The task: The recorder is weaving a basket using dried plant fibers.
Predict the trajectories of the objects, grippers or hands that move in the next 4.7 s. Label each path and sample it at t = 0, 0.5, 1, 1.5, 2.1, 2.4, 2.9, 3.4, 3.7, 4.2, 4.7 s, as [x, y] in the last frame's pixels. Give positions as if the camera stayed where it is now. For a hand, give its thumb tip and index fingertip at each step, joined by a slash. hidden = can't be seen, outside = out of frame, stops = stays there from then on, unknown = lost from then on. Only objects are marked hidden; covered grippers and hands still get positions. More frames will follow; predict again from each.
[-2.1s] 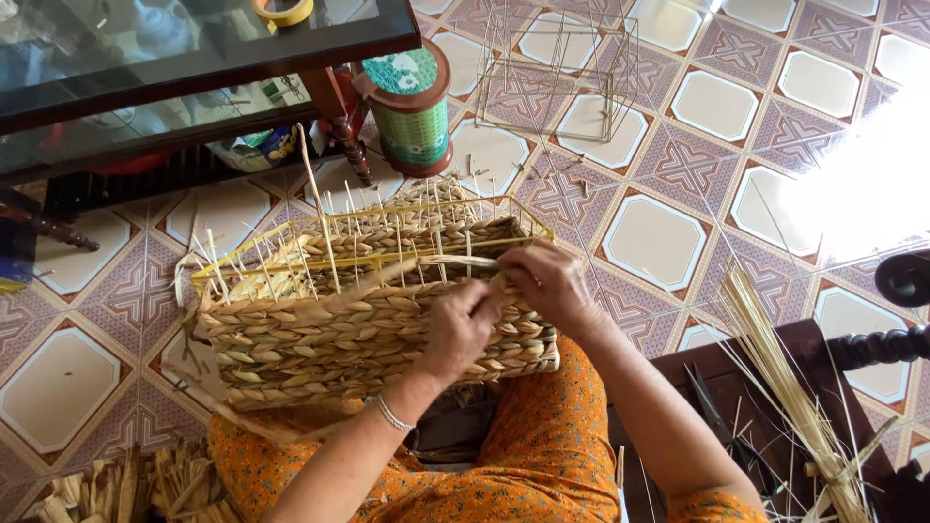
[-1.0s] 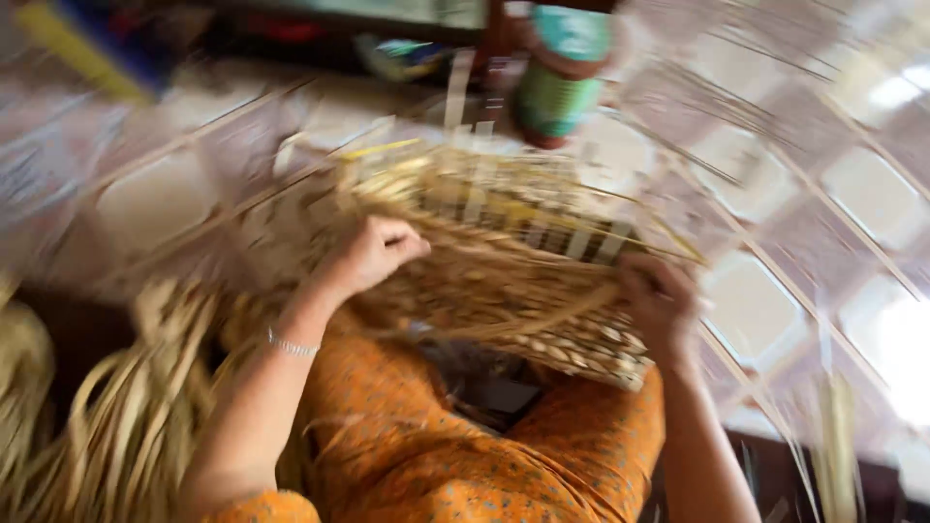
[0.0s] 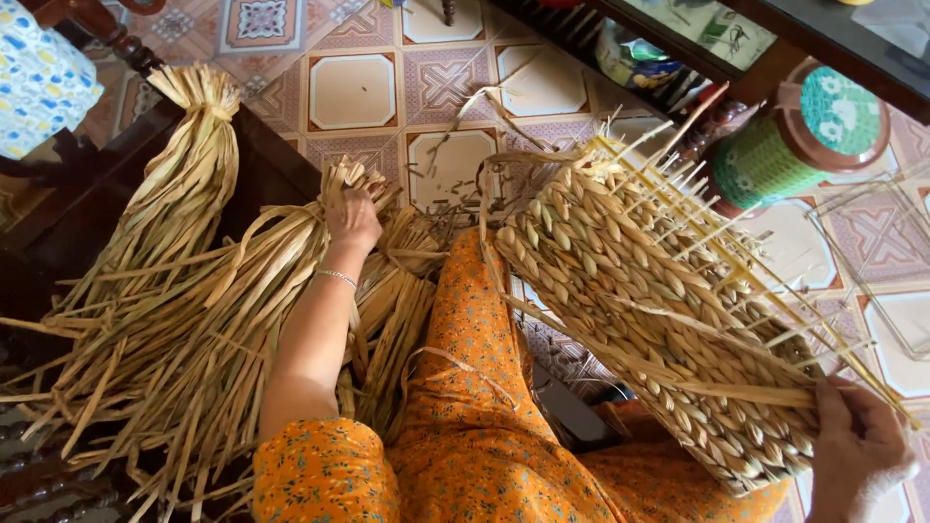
woven basket with yellow wire frame: [676, 312] [660, 312] [691, 300] [680, 296] [681, 299] [669, 298] [682, 304] [684, 303] [674, 305] [702, 308] [694, 311]
long dried fiber strand: [327, 240] [477, 252] [609, 259] [619, 254] [639, 229] [603, 251] [613, 310] [590, 270] [588, 284] [625, 289] [602, 247]
left hand: [362, 219]/[360, 203] [565, 213]/[566, 200] [793, 384]/[796, 362] [782, 393]/[799, 368] [795, 352]/[816, 348] [780, 338]/[797, 330] [755, 363]/[809, 374] [682, 304]/[684, 300] [672, 343]/[668, 337] [839, 389]/[879, 383] [672, 306]/[693, 304]
right hand: [826, 403]/[830, 398] [819, 395]/[832, 388] [813, 410]/[828, 409] [811, 366]/[831, 368] [804, 377]/[809, 365] [803, 376]/[809, 366] [790, 364]/[788, 368] [800, 353]/[816, 361] [796, 365]/[809, 368] [800, 367]/[826, 369] [773, 364]/[785, 342]

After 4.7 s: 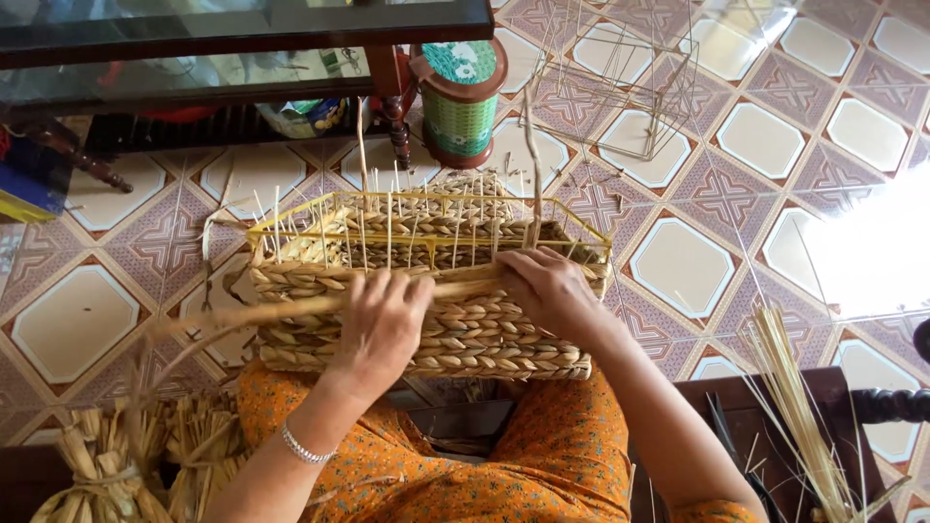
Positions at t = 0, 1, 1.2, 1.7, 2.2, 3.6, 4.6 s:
long dried fiber strand: [320, 305] [382, 249] [350, 316] [333, 322] [330, 297] [336, 330] [370, 310]
left hand: [417, 295]/[428, 280] [489, 300]/[491, 307] [482, 300]/[486, 295] [414, 299]/[408, 294] [423, 274]/[426, 263] [427, 318]/[416, 288] [468, 254]/[465, 262]
right hand: [502, 277]/[497, 255] [505, 264]/[501, 261] [502, 273]/[495, 269] [497, 253]/[512, 252] [487, 280]/[480, 265] [485, 255]/[497, 257] [490, 264]/[490, 254]

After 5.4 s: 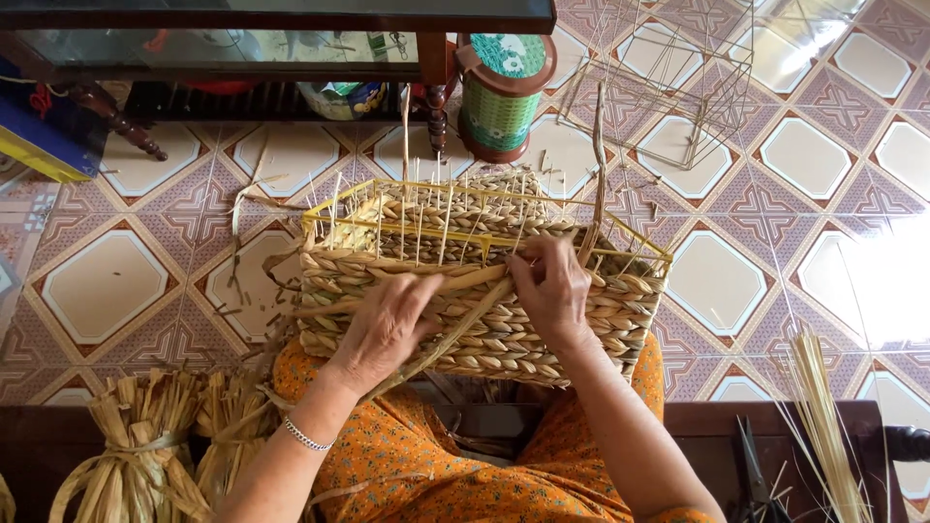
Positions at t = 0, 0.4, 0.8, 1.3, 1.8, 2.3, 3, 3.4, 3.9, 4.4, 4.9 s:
long dried fiber strand: [429, 346] [391, 313] [384, 172] [476, 279] [587, 241] [579, 261] [585, 240] [594, 229] [580, 216] [549, 248] [529, 251]
left hand: [430, 309]/[434, 286] [429, 296]/[435, 280] [467, 272]/[477, 263] [483, 259]/[488, 261] [469, 258]/[469, 258] [475, 257]/[468, 249] [460, 277]/[466, 274] [477, 268]/[465, 286] [454, 262]/[443, 261] [441, 265]/[433, 275] [461, 265]/[445, 268]
right hand: [511, 253]/[522, 253] [493, 281]/[490, 264] [504, 261]/[509, 256] [476, 303]/[498, 278] [520, 268]/[539, 245] [516, 276]/[508, 259] [502, 278]/[502, 260] [513, 279]/[507, 252] [513, 283]/[502, 255] [525, 280]/[523, 264] [513, 285]/[498, 258]

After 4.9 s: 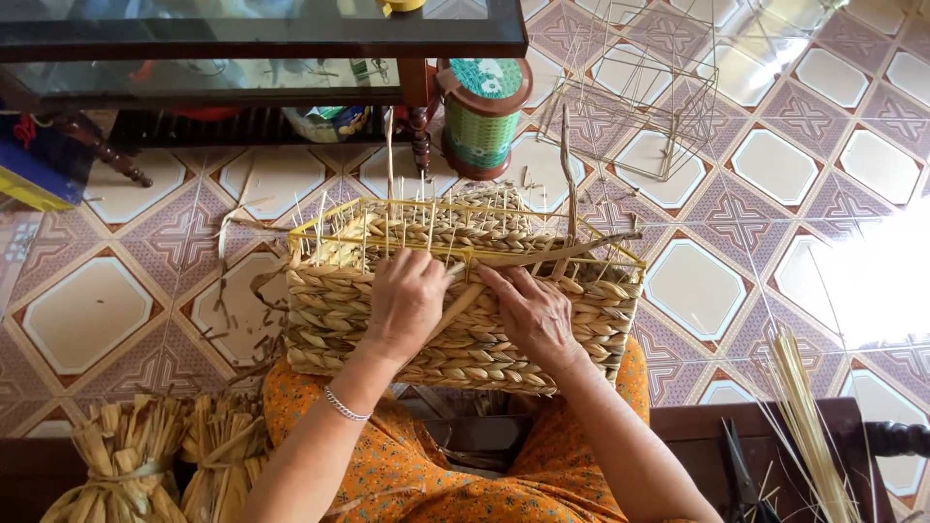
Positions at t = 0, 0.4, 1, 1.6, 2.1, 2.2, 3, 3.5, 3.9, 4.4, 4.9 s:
woven basket with yellow wire frame: [462, 299] [466, 299] [472, 297] [476, 297] [481, 297] stops
long dried fiber strand: [516, 259] [458, 267] [437, 271] [315, 291] [378, 261] [347, 241] [367, 248] [364, 296] [374, 285] [337, 289] [346, 280]
left hand: [449, 274]/[434, 277] [395, 282]/[388, 297] [415, 267]/[413, 263] [288, 307]/[308, 313] [390, 270]/[398, 263] [425, 266]/[430, 259] [456, 299]/[458, 300] [392, 291]/[416, 277] [413, 278]/[420, 270] [445, 264]/[444, 266] [375, 269]/[367, 261]
right hand: [500, 292]/[485, 265] [504, 290]/[490, 261] [506, 287]/[497, 267] [500, 285]/[492, 268] [470, 275]/[464, 272] [472, 274]/[467, 272] [465, 267]/[460, 264] [465, 257]/[482, 240] [455, 276]/[448, 263] [466, 261]/[469, 253] [454, 279]/[449, 271]

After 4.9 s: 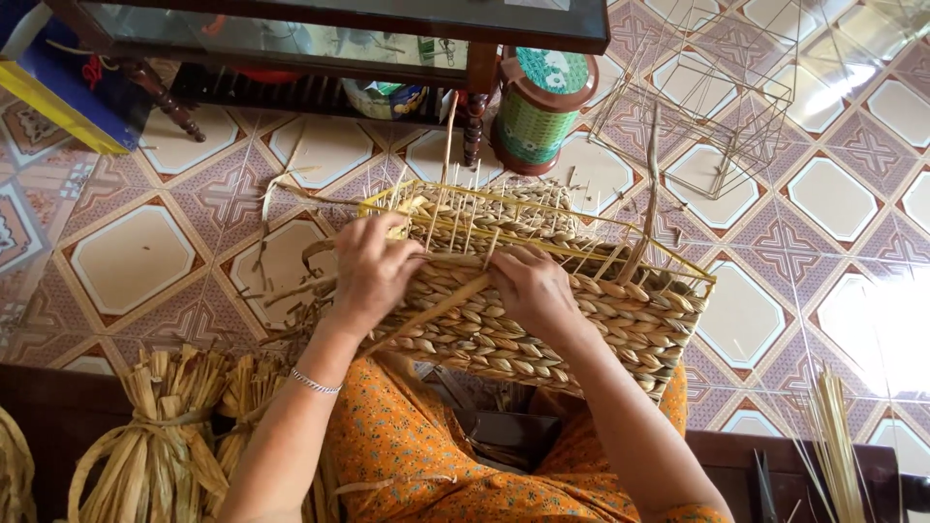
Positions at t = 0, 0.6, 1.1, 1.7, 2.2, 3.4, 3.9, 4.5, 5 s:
woven basket with yellow wire frame: [526, 298] [505, 292] [575, 295] [598, 299] [595, 297] [600, 296] stops
long dried fiber strand: [392, 261] [371, 253] [439, 285] [460, 304] [456, 318] [531, 361] [452, 273] [442, 300] [439, 288]
left hand: [422, 254]/[416, 245] [375, 255]/[360, 253] [441, 286]/[434, 283] [446, 309]/[438, 310] [498, 374]/[498, 330] [539, 268]/[530, 286] [550, 320]/[550, 317] [453, 316]/[442, 304] [485, 285]/[484, 276]
right hand: [499, 273]/[495, 264] [667, 317]/[679, 296] [719, 274]/[743, 255] [564, 275]/[572, 264] [563, 261]/[577, 259] [569, 274]/[572, 269] [554, 271]/[551, 273] [541, 267]/[550, 265] [535, 290]/[532, 275]

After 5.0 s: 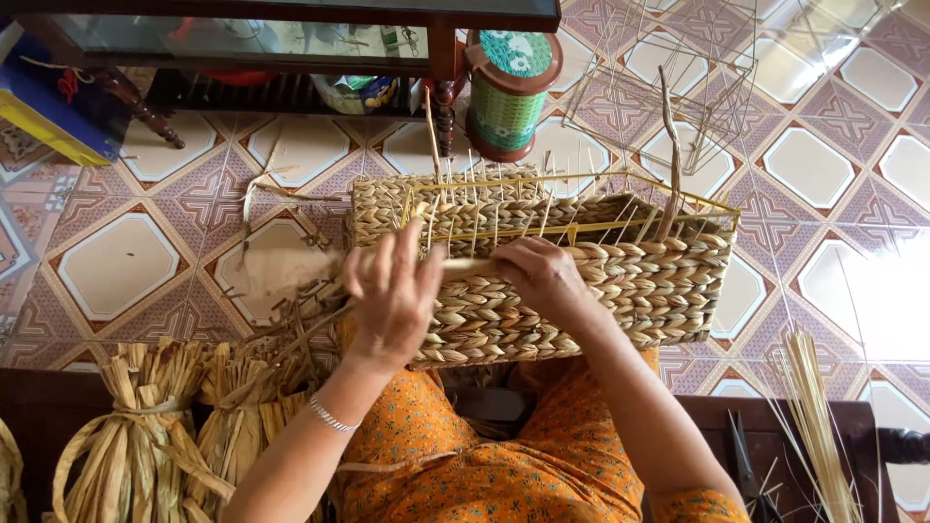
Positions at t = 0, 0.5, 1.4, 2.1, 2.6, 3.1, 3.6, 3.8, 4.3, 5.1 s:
long dried fiber strand: [407, 270] [512, 197] [393, 297] [445, 317] [355, 342] [400, 287] [399, 284] [387, 228] [484, 338] [403, 290]
left hand: [446, 261]/[444, 253] [496, 244]/[494, 252] [445, 323]/[453, 292] [472, 251]/[474, 248] [460, 270]/[463, 262] [397, 299]/[394, 294] [392, 278]/[396, 270] [437, 276]/[438, 266] [453, 282]/[452, 276] [394, 291]/[392, 286]
right hand: [498, 266]/[494, 252] [514, 251]/[513, 242] [490, 247]/[500, 245] [499, 256]/[499, 243] [479, 263]/[479, 261] [475, 253]/[487, 260] [461, 272]/[456, 263] [472, 266]/[469, 260] [479, 257]/[477, 250] [464, 261]/[462, 258]

